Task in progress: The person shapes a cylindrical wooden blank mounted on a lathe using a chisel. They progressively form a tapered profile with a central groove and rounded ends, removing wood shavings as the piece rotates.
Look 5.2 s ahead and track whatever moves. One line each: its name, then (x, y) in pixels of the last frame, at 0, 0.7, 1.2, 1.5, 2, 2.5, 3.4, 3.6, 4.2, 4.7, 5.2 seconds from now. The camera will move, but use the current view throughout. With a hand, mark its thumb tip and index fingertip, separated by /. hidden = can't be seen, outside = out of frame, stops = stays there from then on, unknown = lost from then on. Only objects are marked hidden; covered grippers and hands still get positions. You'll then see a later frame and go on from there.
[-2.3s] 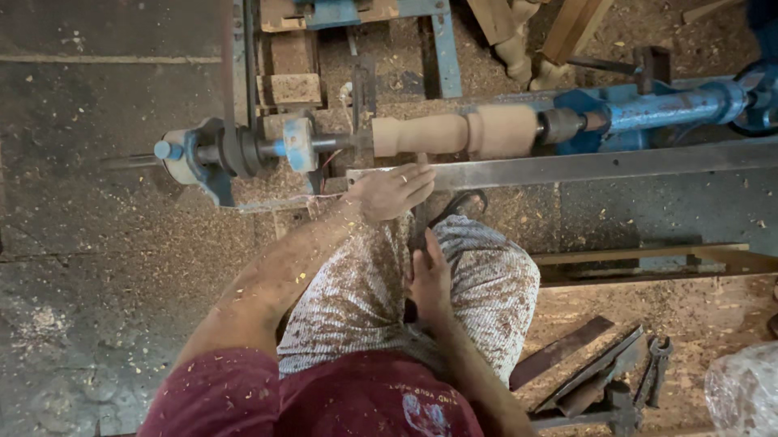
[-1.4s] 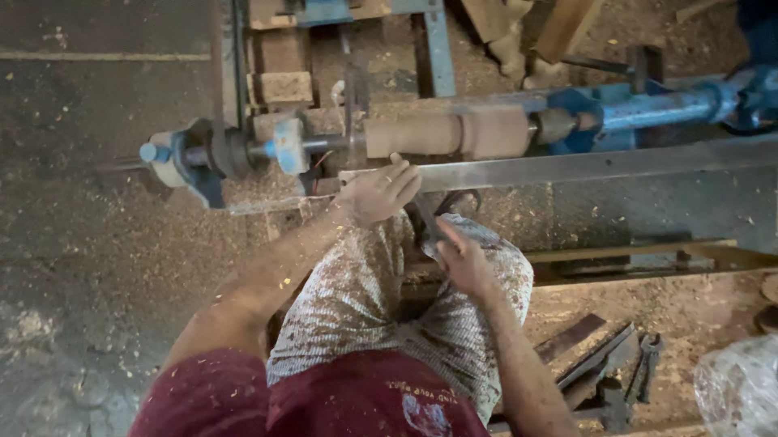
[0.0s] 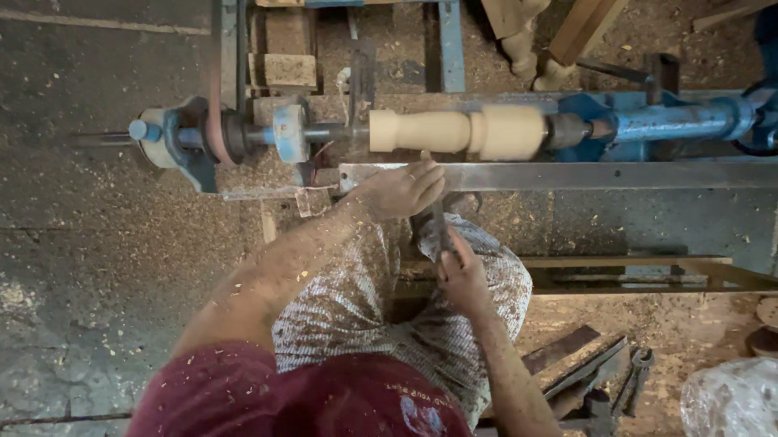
narrow steel turning chisel: (440, 227) (447, 217) (427, 228) (434, 223) (447, 220) (433, 224) (421, 223) (422, 222) (452, 222) (519, 340) (526, 321)
left hand: (424, 194)/(440, 174) (422, 196)/(429, 172) (418, 193)/(439, 175) (423, 192)/(438, 175) (424, 192)/(446, 171) (426, 186)/(451, 172) (430, 189)/(449, 169) (431, 187)/(453, 167) (408, 191)/(423, 163) (385, 282)/(392, 254) (358, 347)/(366, 317)
right hand: (446, 255)/(446, 225) (456, 243)/(453, 215) (424, 257)/(432, 232) (437, 255)/(437, 228) (453, 249)/(453, 229) (429, 252)/(436, 229) (414, 243)/(424, 223) (414, 242)/(424, 220) (443, 263)/(451, 242) (492, 367)/(513, 352) (552, 375)/(553, 378)

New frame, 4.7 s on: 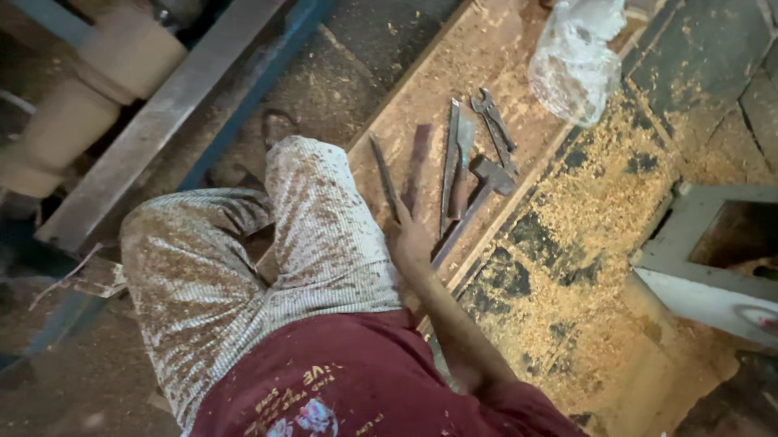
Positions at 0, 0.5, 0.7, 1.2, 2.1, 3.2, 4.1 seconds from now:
narrow steel turning chisel: (387, 185) (373, 169) stops
long flat steel chisel: (450, 164) (450, 164) (450, 136) (447, 148) (207, 168) (241, 166) (180, 174)
left hand: (184, 259)/(170, 233) (173, 334)/(165, 306) (176, 366)/(175, 332) (31, 344)/(44, 341) outside outside (133, 228)/(128, 202)
right hand: (391, 223)/(397, 197) (453, 181)/(458, 182) (443, 162)/(452, 163) (441, 163)/(461, 167) (264, 181)/(278, 197) (287, 177)/(292, 185) (226, 196)/(227, 197)

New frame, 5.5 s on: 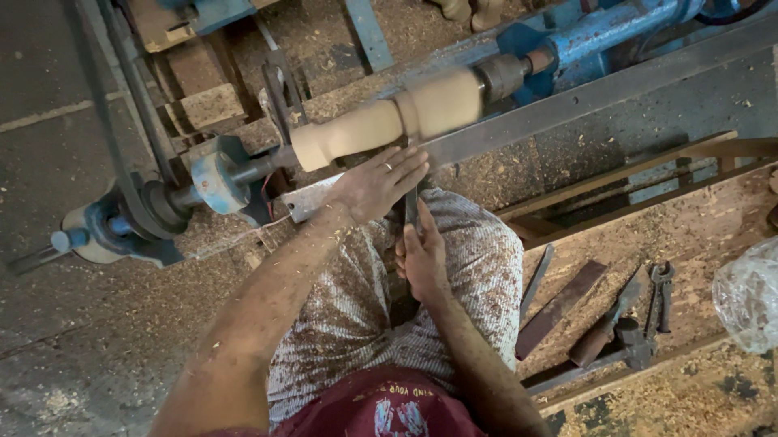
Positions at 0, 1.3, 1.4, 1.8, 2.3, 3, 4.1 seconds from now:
long flat steel chisel: (411, 209) (404, 211) (403, 211) (409, 207) (414, 206) (402, 207) (430, 204)
right hand: (407, 229)/(418, 200) (398, 225)/(412, 199) (400, 223)/(412, 199) (404, 226)/(415, 198) (410, 226)/(418, 199) (394, 226)/(407, 199) (430, 226)/(432, 195)

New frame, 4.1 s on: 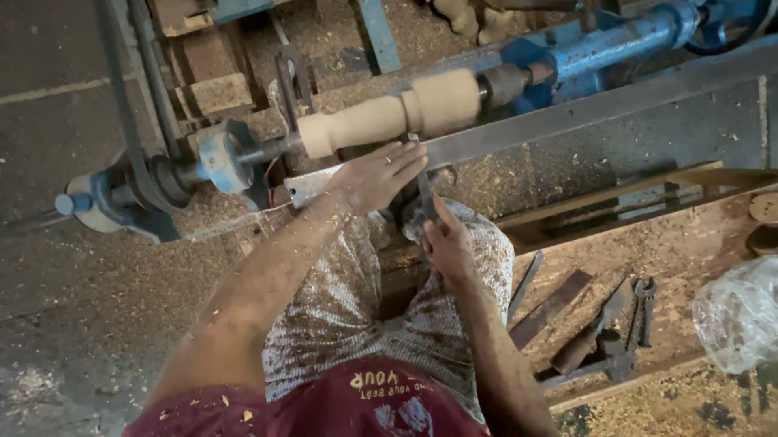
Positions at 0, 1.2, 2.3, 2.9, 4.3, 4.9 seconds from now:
long flat steel chisel: (428, 204) (412, 201) (394, 208) (392, 209) (436, 198) (422, 202)
right hand: (427, 225)/(430, 196) (406, 227)/(418, 201) (379, 220)/(402, 197) (376, 214)/(402, 190) (438, 208)/(440, 179) (423, 225)/(425, 199)

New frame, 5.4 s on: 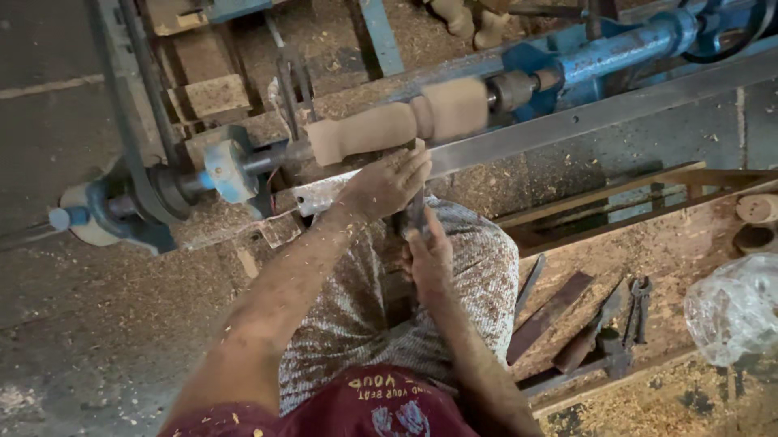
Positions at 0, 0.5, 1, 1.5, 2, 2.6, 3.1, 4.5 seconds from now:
long flat steel chisel: (418, 212) (414, 214) (445, 195) (444, 197) (440, 194) (438, 197) (429, 208) (395, 218)
left hand: (415, 184)/(425, 161) (415, 184)/(427, 165) (406, 189)/(431, 163) (401, 193)/(430, 165) (394, 184)/(415, 162) (405, 192)/(428, 168) (420, 197)/(423, 175) (418, 180)/(402, 182)
right hand: (409, 233)/(420, 205) (403, 234)/(411, 215) (454, 210)/(448, 192) (451, 213)/(443, 192) (449, 213)/(442, 189) (447, 215)/(442, 191) (433, 227)/(436, 201) (391, 229)/(395, 206)

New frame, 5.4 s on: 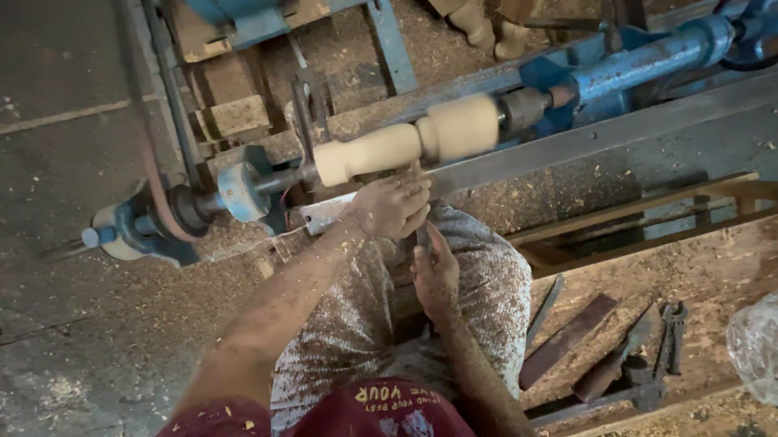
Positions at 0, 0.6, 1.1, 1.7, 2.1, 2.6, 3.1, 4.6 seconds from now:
long flat steel chisel: (422, 235) (434, 227) (454, 227) (383, 242) (375, 238) (395, 240) (585, 333) (586, 350)
wide chisel with wooden handle: (617, 354) (617, 354) (617, 354) (617, 354) (617, 354) (617, 354) (617, 354) (513, 284)
left hand: (425, 209)/(422, 195) (422, 212)/(427, 187) (423, 219)/(434, 185) (426, 210)/(426, 198) (426, 212)/(430, 200) (425, 218)/(434, 187) (418, 173)/(419, 145) (416, 207)/(404, 190)
right hand: (418, 250)/(425, 226) (431, 244)/(435, 220) (451, 240)/(455, 214) (394, 230)/(384, 232) (398, 224)/(389, 231) (410, 232)/(400, 238) (560, 338)/(567, 324) (508, 322)/(517, 286)

